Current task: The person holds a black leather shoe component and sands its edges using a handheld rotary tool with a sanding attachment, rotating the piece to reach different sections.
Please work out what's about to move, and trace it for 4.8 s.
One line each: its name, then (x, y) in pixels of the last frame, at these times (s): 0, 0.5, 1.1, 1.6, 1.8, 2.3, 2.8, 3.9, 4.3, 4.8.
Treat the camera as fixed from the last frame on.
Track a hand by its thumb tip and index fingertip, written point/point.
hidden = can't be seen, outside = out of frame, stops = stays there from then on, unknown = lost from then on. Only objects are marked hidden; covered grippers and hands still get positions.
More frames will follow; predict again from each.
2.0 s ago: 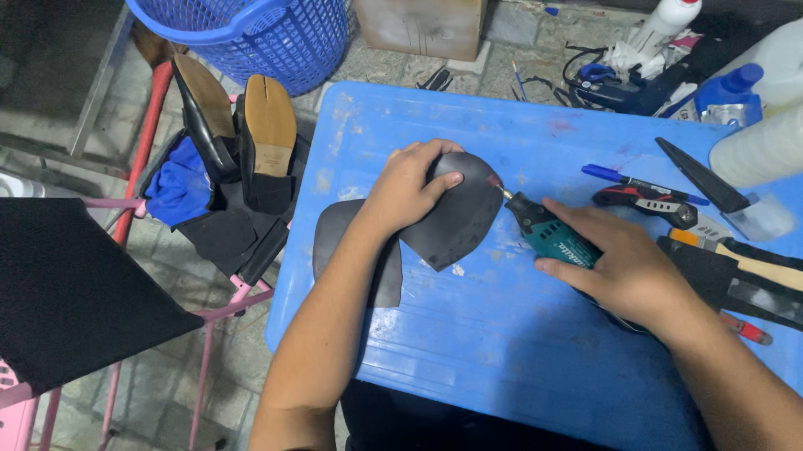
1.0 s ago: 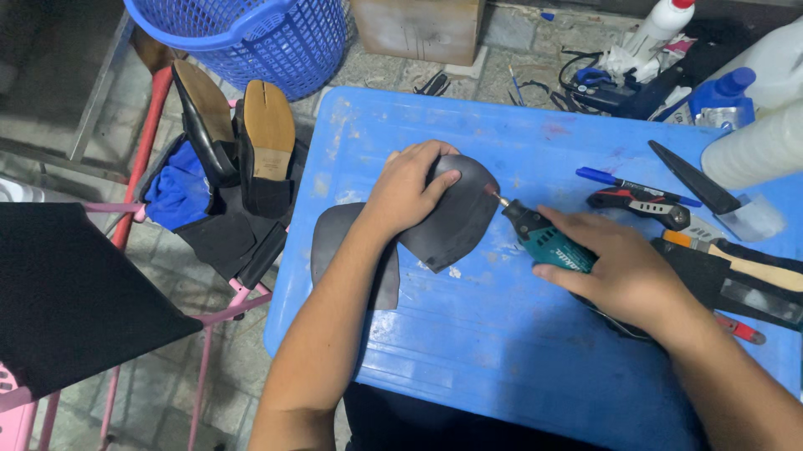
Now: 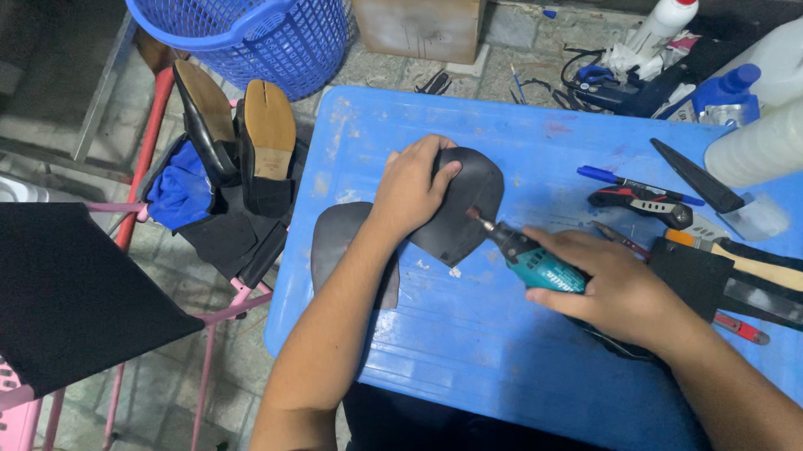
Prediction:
teal rotary tool: (557, 278) (567, 265) (558, 272) (558, 269) (551, 281) (554, 278) (550, 284) (541, 294) (544, 286) (536, 299)
left hand: (456, 166)/(449, 148) (457, 157)/(445, 140) (459, 158)/(450, 138) (459, 157)/(452, 138) (459, 159)/(453, 139) (460, 160)/(455, 138) (462, 162)/(458, 139) (462, 154)/(457, 130) stops
right hand: (532, 299)/(525, 230) (543, 289)/(540, 209) (537, 296)/(530, 219) (537, 291)/(531, 216) (531, 308)/(514, 233) (532, 303)/(520, 230) (528, 309)/(511, 235) (520, 325)/(498, 249) (524, 311)/(507, 238) (516, 326)/(492, 247)

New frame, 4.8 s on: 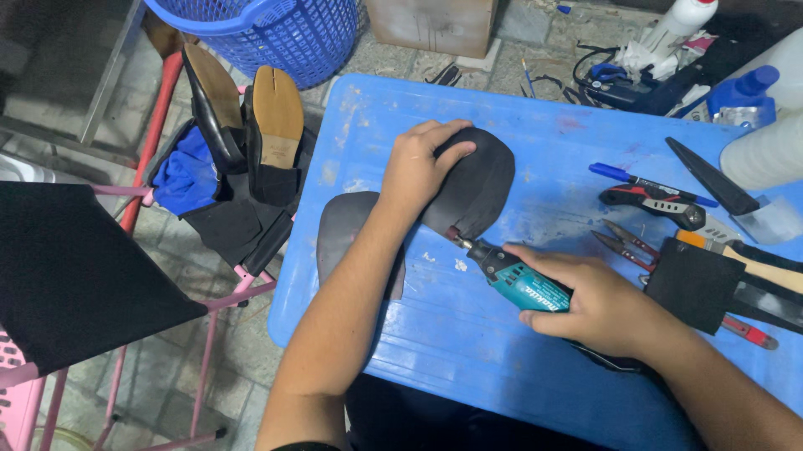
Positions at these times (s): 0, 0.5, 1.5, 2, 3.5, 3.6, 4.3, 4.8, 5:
teal rotary tool: (543, 296) (572, 278) (555, 288) (547, 300) (557, 296) (561, 292) (556, 288) (602, 253) (604, 246)
left hand: (472, 148)/(467, 124) (463, 143)/(444, 130) (436, 244)/(427, 208) (439, 244)/(426, 208) (435, 243)/(428, 210) (436, 242)/(427, 211) (435, 244)/(428, 208) (474, 174)/(455, 127) (462, 152)/(468, 125)
right hand: (522, 322)/(500, 242) (559, 308)/(535, 228) (531, 315)/(514, 236) (527, 329)/(497, 248) (541, 326)/(517, 245) (545, 320)/(522, 247) (535, 316)/(516, 239) (579, 269)/(584, 199) (582, 264)/(585, 195)

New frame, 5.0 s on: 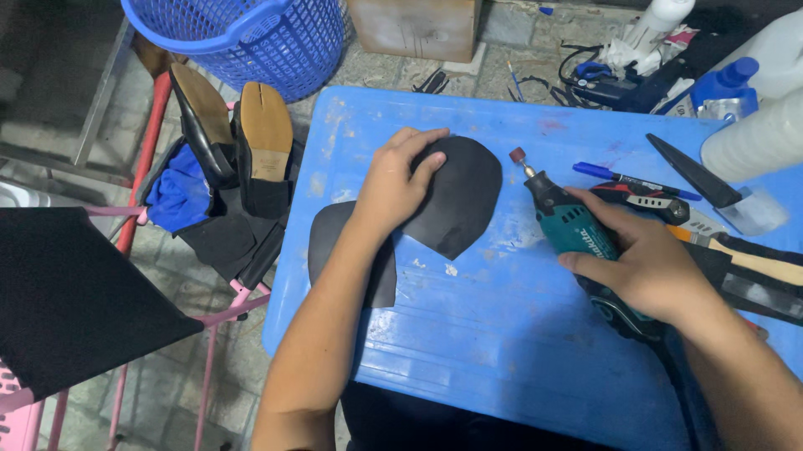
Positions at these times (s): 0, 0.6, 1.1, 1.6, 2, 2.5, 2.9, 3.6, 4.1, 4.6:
black leather shoe piece: (452, 197) (437, 219) (436, 218) (436, 218) (436, 218) (434, 217) (433, 218) (438, 218) stops
teal rotary tool: (585, 244) (561, 257) (558, 256) (566, 257) (563, 259) (566, 252) (552, 256) (559, 257) (560, 256) (548, 274)
left hand: (442, 158)/(446, 132) (442, 182)/(436, 159) (443, 183)/(437, 160) (442, 184)/(436, 160) (442, 182)/(436, 161) (442, 182)/(434, 159) (441, 182)/(443, 160) (449, 179)/(444, 160) stops
right hand: (564, 263)/(565, 195) (538, 277)/(542, 210) (537, 277)/(539, 205) (547, 279)/(545, 205) (539, 278)/(540, 202) (544, 273)/(546, 197) (528, 277)/(530, 205) (537, 280)/(538, 208) (537, 278)/(536, 204) (526, 298)/(516, 225)

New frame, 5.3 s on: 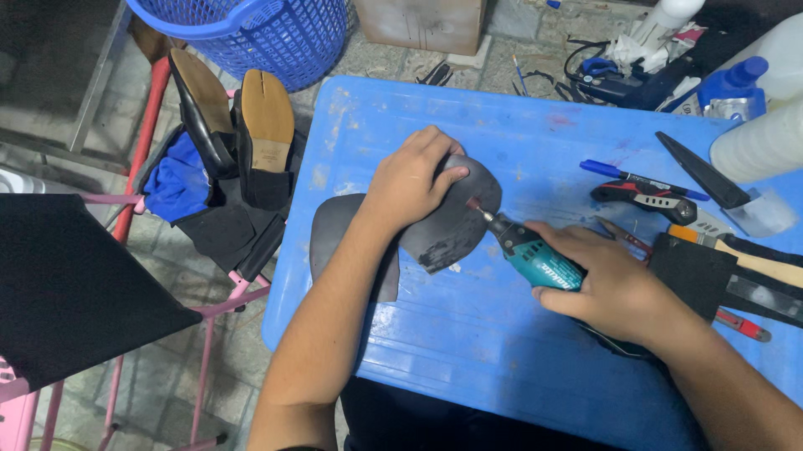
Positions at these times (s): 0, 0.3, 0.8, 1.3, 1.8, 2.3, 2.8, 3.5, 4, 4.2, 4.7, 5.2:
black leather shoe piece: (449, 214) (451, 211) (454, 208) (455, 207) (455, 206) (454, 206) (456, 203) (460, 196) (452, 200) (451, 192) (458, 193) (450, 181)
teal rotary tool: (557, 273) (558, 274) (557, 270) (558, 270) (546, 282) (551, 276) (557, 269) (541, 292) (580, 260) (588, 259) (583, 260) (589, 265)
left hand: (467, 172)/(457, 155) (464, 169)/(453, 152) (461, 161)/(446, 148) (460, 159)/(444, 147) (461, 158)/(445, 146) (465, 159)/(453, 142) (469, 159)/(456, 143) (466, 150)/(449, 139) (458, 175)/(440, 144) (449, 155)/(437, 143) (462, 150)/(448, 137) (440, 134)/(438, 135)
right hand: (533, 298)/(524, 221) (537, 300)/(530, 231) (530, 289)/(525, 218) (532, 290)/(525, 219) (521, 306)/(506, 236) (533, 302)/(520, 239) (533, 293)/(527, 230) (518, 320)/(497, 249) (561, 284)/(554, 215) (573, 280)/(560, 206) (566, 280)/(548, 210) (590, 284)/(560, 211)

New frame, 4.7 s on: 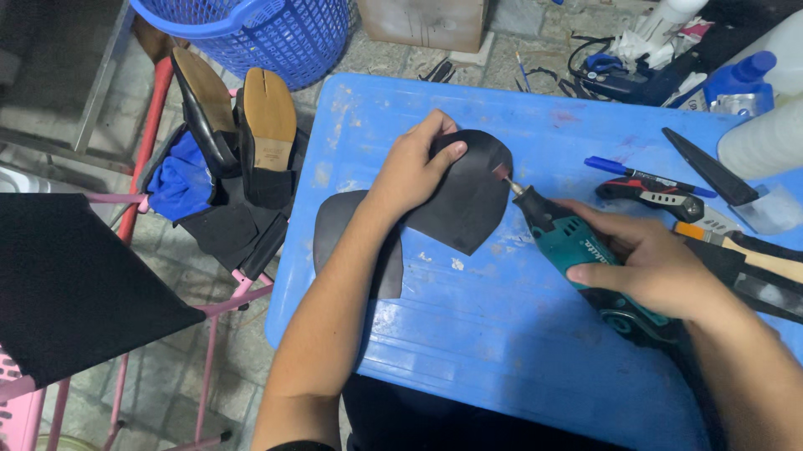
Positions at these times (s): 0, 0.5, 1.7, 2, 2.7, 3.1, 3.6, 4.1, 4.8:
black leather shoe piece: (460, 189) (453, 178) (466, 171) (466, 172) (466, 176) stops
teal rotary tool: (586, 257) (592, 261) (560, 268) (544, 285) (550, 278) (555, 280) (558, 273) (573, 258) (560, 269)
left hand: (464, 146)/(451, 133) (443, 131)/(440, 132) (474, 162)/(477, 126) (475, 165)/(478, 125) (474, 169)/(481, 130) (475, 168)/(482, 128) (475, 168)/(484, 130) stops
right hand: (568, 277)/(551, 206) (593, 281)/(563, 208) (530, 292)/(517, 210) (522, 312)/(500, 238) (527, 304)/(511, 226) (536, 309)/(521, 234) (533, 299)/(520, 223) (547, 280)/(542, 203) (538, 291)/(529, 229)

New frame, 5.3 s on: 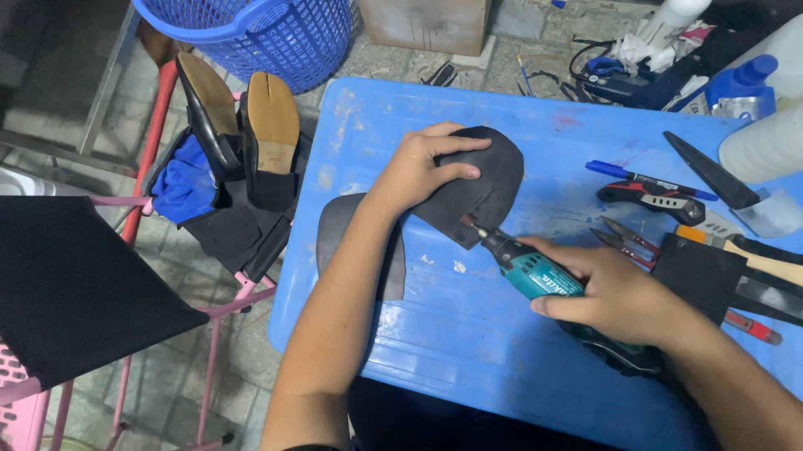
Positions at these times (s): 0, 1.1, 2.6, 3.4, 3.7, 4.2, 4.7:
black leather shoe piece: (469, 185) (467, 183) (468, 184) (469, 184) (468, 184) (478, 155) (510, 187)
teal rotary tool: (556, 284) (557, 292) (549, 296) (559, 294) (553, 306) (650, 240) (659, 248)
left hand: (478, 177)/(488, 140) (474, 175)/(482, 137) (474, 174)/(484, 139) (474, 175)/(483, 136) (474, 174)/(481, 136) (439, 141)/(428, 102) (474, 193)/(481, 167)
right hand: (533, 309)/(514, 241) (537, 320)/(522, 252) (533, 317)/(504, 256) (545, 320)/(522, 250) (543, 334)/(515, 264) (669, 256)/(630, 190) (664, 256)/(627, 188)

